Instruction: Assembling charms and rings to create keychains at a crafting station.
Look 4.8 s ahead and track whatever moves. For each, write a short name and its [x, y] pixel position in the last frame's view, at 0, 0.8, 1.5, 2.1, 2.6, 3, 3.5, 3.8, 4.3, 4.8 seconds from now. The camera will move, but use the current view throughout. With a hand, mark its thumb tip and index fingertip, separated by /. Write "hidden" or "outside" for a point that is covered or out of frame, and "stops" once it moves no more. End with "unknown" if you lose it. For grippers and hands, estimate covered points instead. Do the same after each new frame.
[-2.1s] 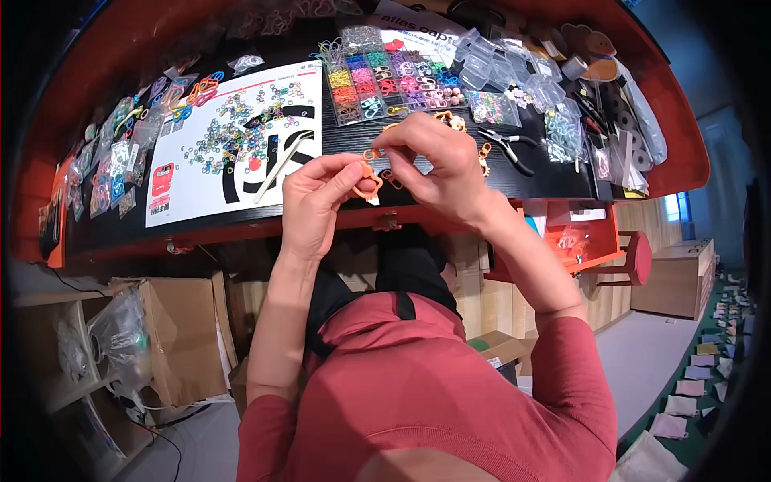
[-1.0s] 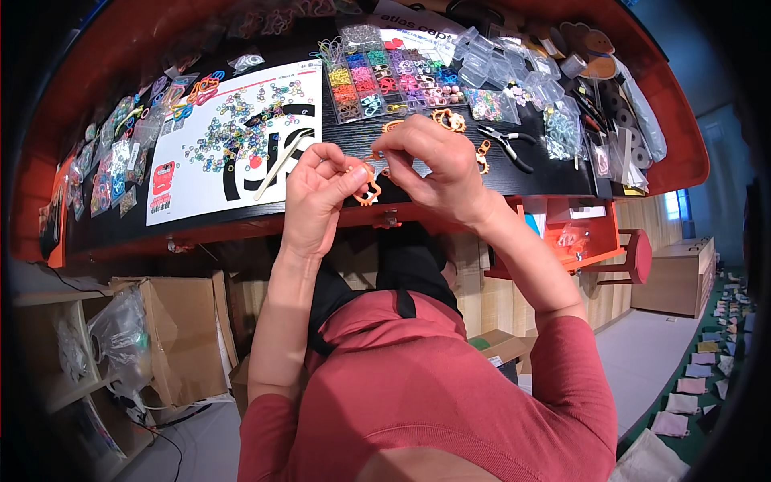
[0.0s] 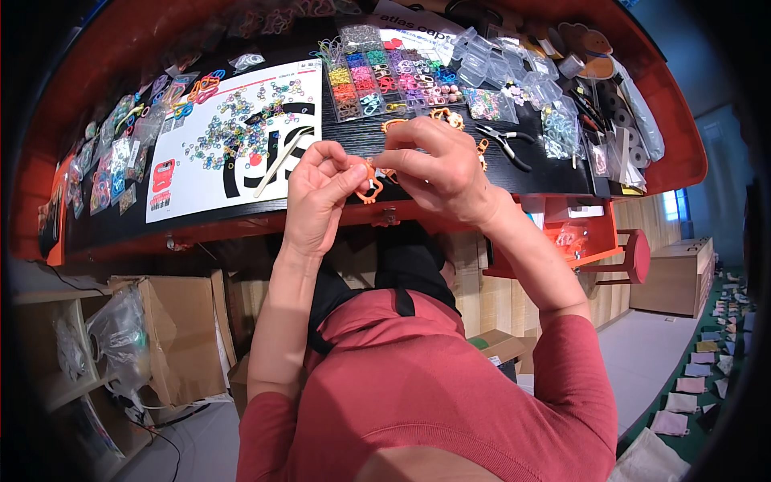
orange cat-shaped charm: [369, 186] [376, 193] [370, 165] [353, 167] [366, 165] [359, 164] [366, 161] [365, 163] stops
black-handled pliers: [505, 141] [505, 141] [505, 141] [502, 142] [483, 160] [419, 183] stops
left hand: [359, 169]/[343, 156] [374, 175]/[367, 159] [380, 167]/[376, 152] [363, 167]/[363, 157] [376, 166]/[373, 152] [367, 165]/[364, 149] [369, 165]/[370, 146] [370, 168]/[369, 150] [366, 167]/[366, 150] [359, 174]/[363, 152]
right hand: [397, 166]/[384, 159] [394, 174]/[394, 164] [395, 160]/[398, 154] [511, 156]/[522, 125] [483, 171]/[479, 153] [405, 208]/[422, 171] [408, 200]/[422, 166] [408, 198]/[422, 170] stops

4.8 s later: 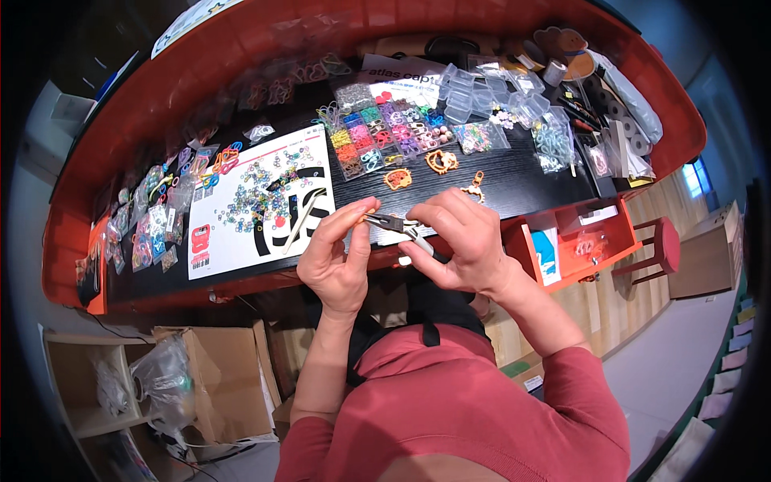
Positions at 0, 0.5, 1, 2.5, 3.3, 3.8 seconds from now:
orange cat-shaped charm: [363, 217] [361, 215] [370, 211] [376, 213] [375, 215] [379, 225]
black-handled pliers: [407, 228] [407, 229] [405, 197] [411, 196] stops
left hand: [364, 225]/[362, 207] [361, 220]/[362, 200] [368, 218]/[368, 200] [386, 220]/[380, 204] [387, 224]/[378, 207] [388, 230]/[380, 215]
right hand: [407, 244]/[417, 217] [403, 244]/[415, 218] [388, 218]/[395, 188] [397, 215]/[393, 190] [397, 219]/[391, 197] [400, 223]/[395, 197]

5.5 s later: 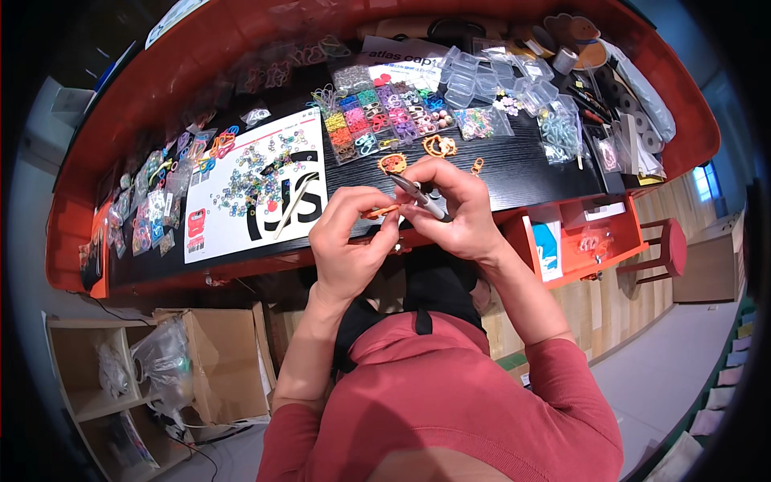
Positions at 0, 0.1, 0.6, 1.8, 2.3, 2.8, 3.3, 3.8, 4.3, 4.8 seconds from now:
orange cat-shaped charm: [382, 211] [383, 212] [377, 215] [381, 218] [377, 217] [354, 211] [353, 213] [354, 215] stops
black-handled pliers: [420, 196] [422, 197] [418, 195] [399, 204] [401, 205] [412, 207] [403, 209] [404, 210] [403, 213] [402, 217]
left hand: [390, 217]/[388, 202] [391, 217]/[387, 202] [387, 212]/[383, 201] [382, 218]/[382, 209] [383, 214]/[381, 204] [368, 203]/[362, 192] [363, 204]/[361, 192] [366, 207]/[361, 194] stops
right hand: [406, 215]/[403, 184] [407, 215]/[404, 185] [411, 211]/[412, 191] [405, 211]/[406, 194] [403, 213]/[401, 195] [411, 219]/[420, 192] [402, 220]/[412, 196] [404, 219]/[416, 200] [403, 221]/[414, 204] [404, 221]/[410, 207]

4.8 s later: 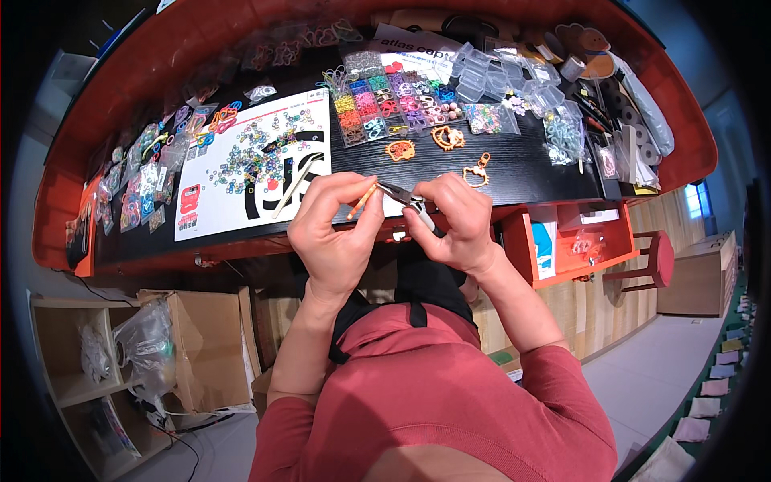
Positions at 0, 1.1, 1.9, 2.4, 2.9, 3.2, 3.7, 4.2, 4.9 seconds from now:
orange cat-shaped charm: [361, 201] [361, 203] [358, 196] [351, 188] [353, 183] [374, 187] [433, 243] [448, 243] [485, 162]
orange swivel clasp: hidden hidden hidden hidden hidden [393, 189] [444, 221] [468, 194] [500, 158]
black-handled pliers: [413, 202] [411, 202] [416, 189] [432, 181] [511, 153] stops
left hand: [375, 193]/[370, 179] [372, 193]/[368, 183] [372, 189]/[365, 181] [369, 188]/[362, 180] [354, 176]/[364, 172] [355, 175]/[373, 172] [427, 248]/[430, 253] [445, 244]/[442, 254] [478, 246]/[478, 257]
right hand: [411, 208]/[420, 194] [407, 210]/[419, 193] [404, 201]/[403, 194] [423, 193]/[431, 175] [509, 159]/[518, 145] [421, 190]/[422, 159] [454, 206]/[451, 210] [452, 250]/[446, 224] [515, 165]/[514, 148]

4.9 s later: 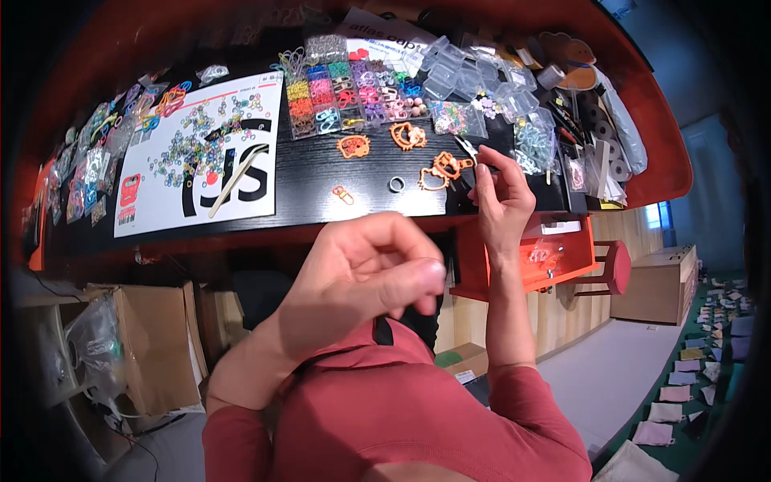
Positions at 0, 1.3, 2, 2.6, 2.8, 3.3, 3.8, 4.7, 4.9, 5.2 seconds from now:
left hand: [435, 271]/[434, 281] [113, 414]/[114, 407] [344, 198]/[337, 174] [334, 192]/[326, 178] [329, 189]/[325, 178] [327, 185]/[322, 177] [360, 144]/[355, 140] [344, 153]/[339, 136] [348, 150]/[338, 140] [344, 140]/[336, 135]
right hand: [478, 169]/[479, 151] [357, 141]/[357, 137] [365, 157]/[367, 148] [370, 147]/[371, 136] [360, 151]/[364, 140] [364, 138]/[369, 138] [367, 137]/[369, 139] [383, 142]/[388, 142] stops

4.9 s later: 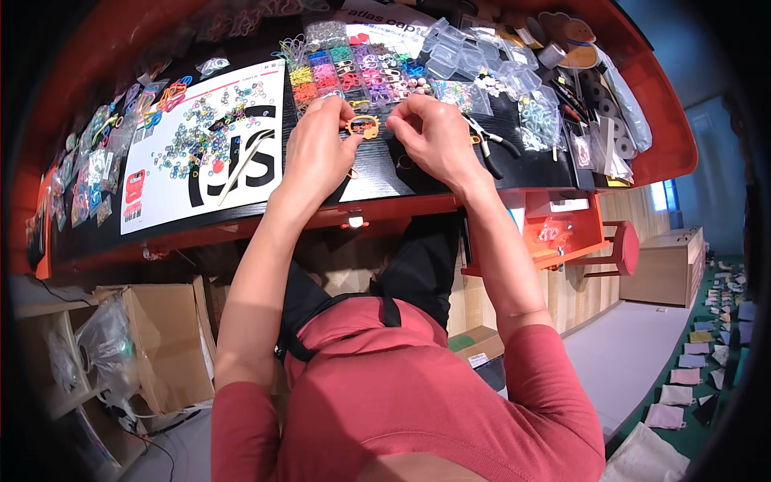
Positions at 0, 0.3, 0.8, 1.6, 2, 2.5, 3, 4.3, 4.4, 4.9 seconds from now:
orange cat-shaped charm: [363, 127] [364, 123] [345, 113] [345, 116] [349, 120] [348, 119] [351, 123] [364, 134] stops
left hand: [357, 133]/[346, 123] [352, 123]/[344, 118] [351, 114]/[363, 112] [370, 120]/[368, 125] [367, 122]/[365, 127] [369, 121]/[367, 126] [368, 123]/[364, 126] [383, 134]/[378, 131] [383, 137]/[379, 135] [374, 139]/[373, 137]
right hand: [394, 121]/[399, 121] [390, 118]/[395, 120] [378, 115]/[381, 120] [382, 115]/[382, 118] [378, 126]/[379, 127] [380, 124]/[385, 124] [380, 123]/[380, 121] [385, 124]/[381, 126] [385, 126]/[380, 127] [377, 129]/[375, 130]

